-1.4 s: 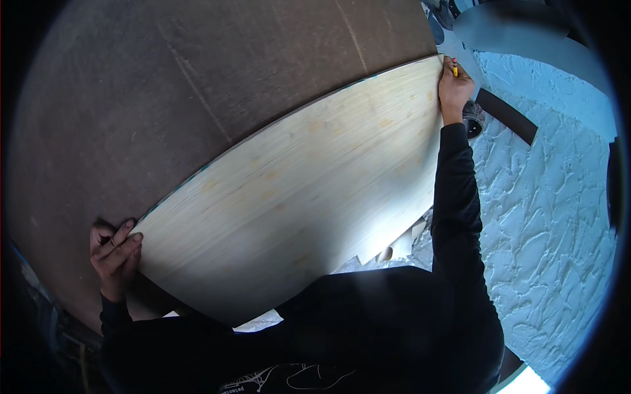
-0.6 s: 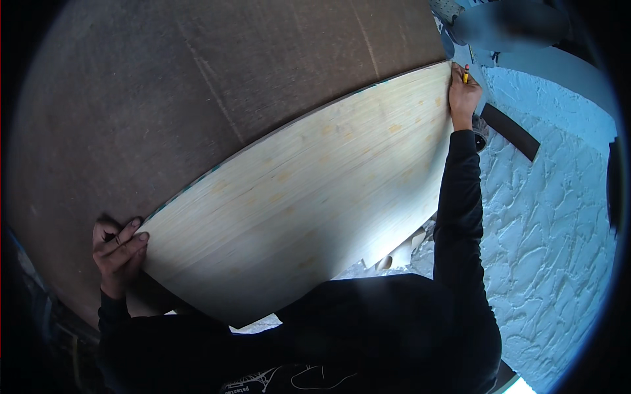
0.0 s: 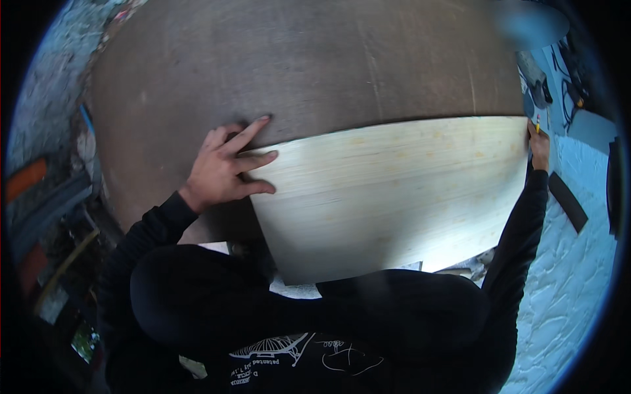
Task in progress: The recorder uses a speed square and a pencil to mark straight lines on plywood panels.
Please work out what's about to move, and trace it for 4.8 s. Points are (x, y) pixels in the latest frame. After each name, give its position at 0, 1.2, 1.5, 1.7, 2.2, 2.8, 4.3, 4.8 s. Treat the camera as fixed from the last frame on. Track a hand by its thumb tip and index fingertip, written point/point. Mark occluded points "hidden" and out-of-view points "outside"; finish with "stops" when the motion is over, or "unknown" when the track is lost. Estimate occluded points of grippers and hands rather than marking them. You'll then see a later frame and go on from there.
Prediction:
light plywood panel: (399, 195) (395, 175) (389, 175) (397, 179) (391, 180) stops
yellow pencil: (537, 127) (527, 113) (526, 113) (536, 115) (335, 77) (330, 79) (556, 100) (328, 96)
left hand: (264, 184)/(271, 154) (272, 215)/(290, 165) (272, 214)/(290, 165) (280, 207)/(296, 163) (276, 209)/(295, 165) (278, 210)/(298, 165) (267, 220)/(284, 169) (272, 216)/(289, 166)
right hand: (528, 120)/(528, 130) (519, 108)/(518, 116) (513, 105)/(513, 108) (528, 109)/(528, 109) (308, 77)/(312, 87) (309, 101)/(319, 102) (544, 93)/(549, 98) (315, 117)/(318, 116)

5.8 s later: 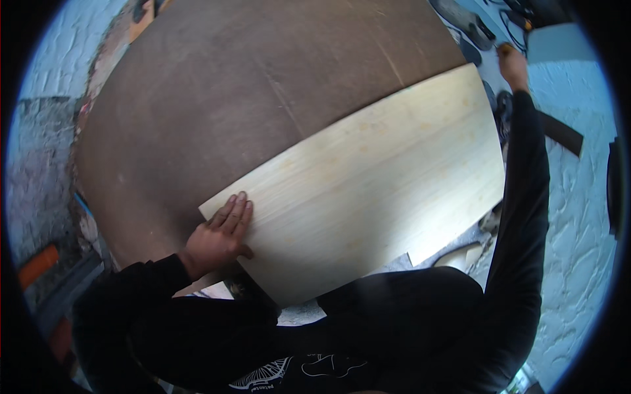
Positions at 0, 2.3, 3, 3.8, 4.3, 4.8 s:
light plywood panel: (365, 182) (556, 279) (527, 287) (524, 287) (512, 287) (509, 300)
yellow pencil: (504, 50) hidden hidden hidden hidden (556, 330)
left hand: (245, 256)/(243, 207) (422, 204)/(424, 163) (347, 164)/(341, 123) (352, 132)/(344, 117) unknown

